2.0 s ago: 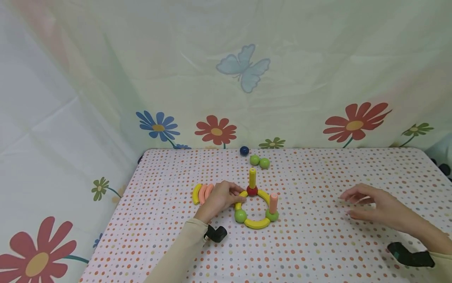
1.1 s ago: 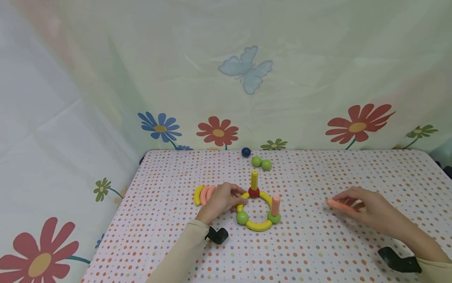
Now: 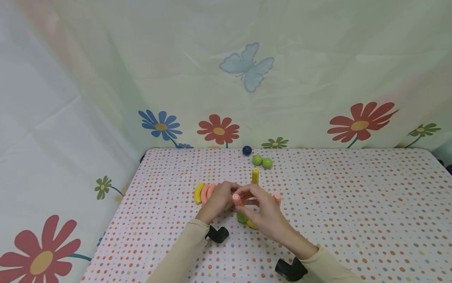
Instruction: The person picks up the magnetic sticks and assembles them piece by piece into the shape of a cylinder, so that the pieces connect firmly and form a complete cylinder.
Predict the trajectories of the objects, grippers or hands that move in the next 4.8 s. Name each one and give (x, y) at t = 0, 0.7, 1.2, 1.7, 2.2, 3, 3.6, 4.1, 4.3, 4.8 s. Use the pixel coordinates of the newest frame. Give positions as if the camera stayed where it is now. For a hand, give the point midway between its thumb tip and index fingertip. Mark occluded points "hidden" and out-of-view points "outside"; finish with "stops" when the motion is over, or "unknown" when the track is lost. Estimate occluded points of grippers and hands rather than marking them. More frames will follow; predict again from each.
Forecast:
green magnetic ball: (267, 164) (267, 164) (267, 164) (267, 163) (267, 163) (272, 172) (277, 166) (258, 163) stops
right hand: (245, 203) (246, 202) (248, 203) (272, 172) (278, 161) (279, 173) (284, 168) (266, 166) (264, 169) (263, 171)

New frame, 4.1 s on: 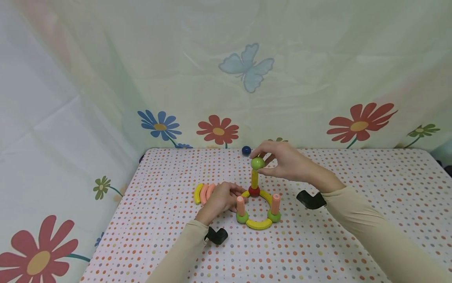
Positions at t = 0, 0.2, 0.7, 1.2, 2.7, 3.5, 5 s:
dark blue magnetic ball: (246, 151) (246, 151) (246, 151) (246, 151) (269, 169) (325, 200) (276, 192)
green magnetic ball: hidden hidden hidden hidden (295, 190) (329, 217) hidden
right hand: (265, 167) (263, 169) (263, 171) (266, 153) (274, 172) (327, 197) (282, 200)

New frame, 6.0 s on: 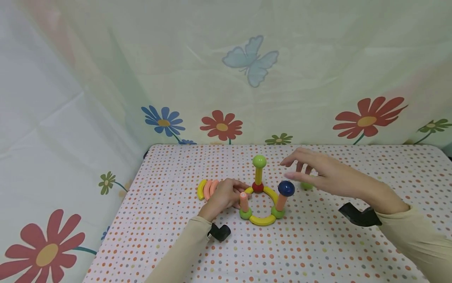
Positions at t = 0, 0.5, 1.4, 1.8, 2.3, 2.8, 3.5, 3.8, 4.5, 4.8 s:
green magnetic ball: (307, 185) (311, 185) (296, 156) (246, 186) (244, 193) stops
left hand: (260, 194) (260, 193) (260, 193) (256, 196) (254, 199) (256, 197) (257, 195) (256, 195) (254, 195) (241, 179)
right hand: (294, 175) (316, 188) (298, 162) (253, 197) (250, 200) (259, 189) (285, 196) (286, 197) (278, 162) (269, 166)

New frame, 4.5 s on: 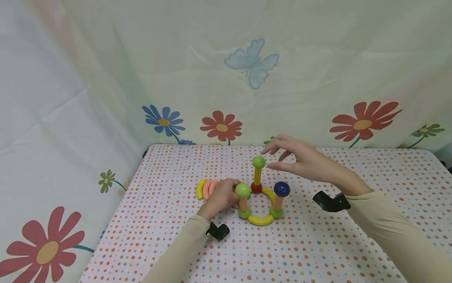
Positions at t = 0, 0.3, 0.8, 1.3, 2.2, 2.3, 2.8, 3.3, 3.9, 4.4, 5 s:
pink curved magnetic stick: (212, 187) (215, 186) (219, 185) (222, 188) (242, 169) (241, 169) (239, 174) (240, 171) stops
left hand: (253, 196) (240, 179) (230, 184) (234, 188) (257, 168) (258, 167) (255, 166) (256, 167) (256, 166) (240, 193) (261, 204)
right hand: (276, 163) (268, 166) (267, 166) (266, 166) (265, 167) (265, 167) (256, 188) (250, 195) (267, 175) (290, 174) (271, 187)

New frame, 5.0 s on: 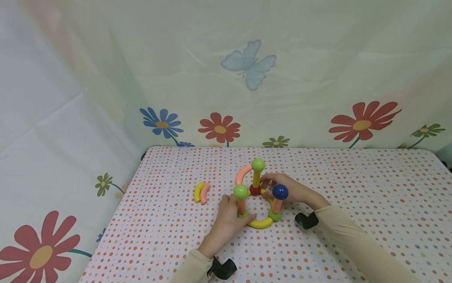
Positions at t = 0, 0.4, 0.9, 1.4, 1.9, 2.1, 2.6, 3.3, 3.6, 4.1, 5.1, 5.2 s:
pink straight magnetic stick: (242, 206) (241, 205) (245, 189) (254, 181) stops
green magnetic ball: (258, 165) (262, 166) (282, 173) (286, 194) (283, 199) stops
dark blue magnetic ball: (280, 192) (280, 195) (272, 206) (248, 202) (244, 199) stops
green magnetic ball: (241, 192) (240, 190) (245, 176) (257, 168) stops
pink curved magnetic stick: (242, 172) (244, 171) (263, 167) (277, 174) stops
pink curved magnetic stick: (203, 193) (203, 193) (203, 193) (203, 193) (203, 193) (205, 192) (209, 190) (213, 188) (215, 189) (230, 179) (239, 177) (239, 177)
left hand: (260, 207) (258, 213) (256, 196) (261, 189) (261, 188) (250, 185) (223, 182) (222, 190) (225, 191) (245, 177) (254, 172) (255, 172)
right hand: (269, 189) (270, 191) (282, 199) (287, 214) (298, 202) (301, 177) (272, 171) (267, 173) (266, 174) (266, 174) (262, 182) (258, 193)

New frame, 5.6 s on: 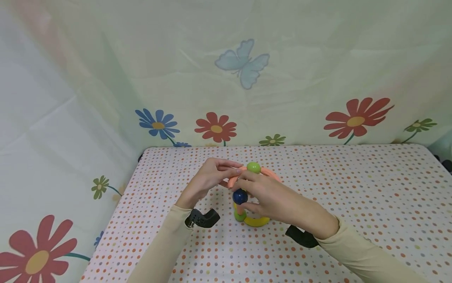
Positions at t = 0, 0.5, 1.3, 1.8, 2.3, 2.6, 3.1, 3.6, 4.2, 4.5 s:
pink straight magnetic stick: (252, 180) (252, 180) (252, 180) (252, 181) (252, 181) (251, 179) (256, 180) (274, 187) (273, 207) (273, 207)
green magnetic ball: (279, 196) (279, 196) (279, 196) (281, 195) (280, 195) (278, 193) (279, 199) (265, 208) (235, 196) (234, 196)
dark blue magnetic ball: (239, 197) (237, 196) (237, 196) (237, 196) (237, 197) (236, 195) (236, 192) (241, 174) (253, 166) (253, 165)
green magnetic ball: (254, 167) (254, 167) (254, 167) (255, 168) (254, 168) (253, 167) (258, 168) (278, 175) (274, 195) (274, 195)
pink curved magnetic stick: (272, 175) (272, 175) (272, 175) (273, 176) (273, 175) (272, 174) (276, 178) (283, 195) (254, 206) (255, 206)
pink curved magnetic stick: (234, 177) (236, 176) (238, 175) (238, 175) (238, 175) (237, 174) (240, 172) (260, 166) (271, 173) (271, 173)
yellow magnetic ring base with balls and posts: (254, 212) (254, 212) (254, 212) (254, 207) (253, 206) (253, 206) (255, 206) (260, 205) (256, 208) (256, 208)
left hand: (251, 169) (252, 170) (239, 200) (254, 216) (255, 210) (255, 204) (252, 214) (254, 193) (256, 185) (247, 188)
right hand: (248, 204) (245, 201) (291, 169) (263, 183) (259, 184) (258, 184) (263, 189) (282, 197) (282, 213) (292, 197)

